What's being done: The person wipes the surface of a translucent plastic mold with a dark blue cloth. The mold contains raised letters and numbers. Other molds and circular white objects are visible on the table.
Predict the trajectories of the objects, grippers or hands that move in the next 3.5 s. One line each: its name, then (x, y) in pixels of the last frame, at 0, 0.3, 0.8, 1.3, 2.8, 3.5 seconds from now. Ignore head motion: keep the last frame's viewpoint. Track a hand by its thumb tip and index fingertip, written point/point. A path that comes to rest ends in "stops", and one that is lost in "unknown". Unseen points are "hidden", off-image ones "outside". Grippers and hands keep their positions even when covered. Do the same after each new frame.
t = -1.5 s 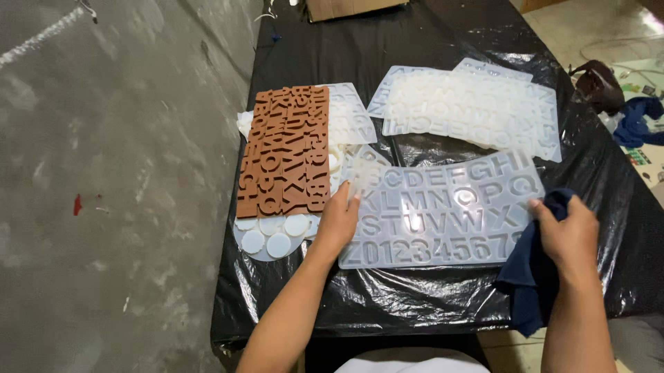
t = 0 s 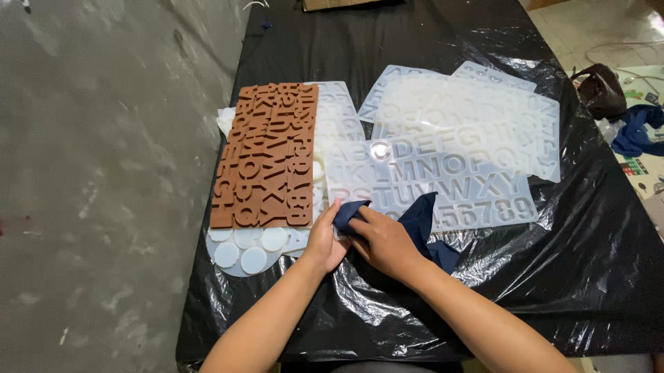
right hand: (353, 240)/(355, 232) (353, 238)/(360, 228) (349, 253)/(350, 240) (353, 255)/(350, 236) (358, 239)/(363, 235) (353, 257)/(356, 252)

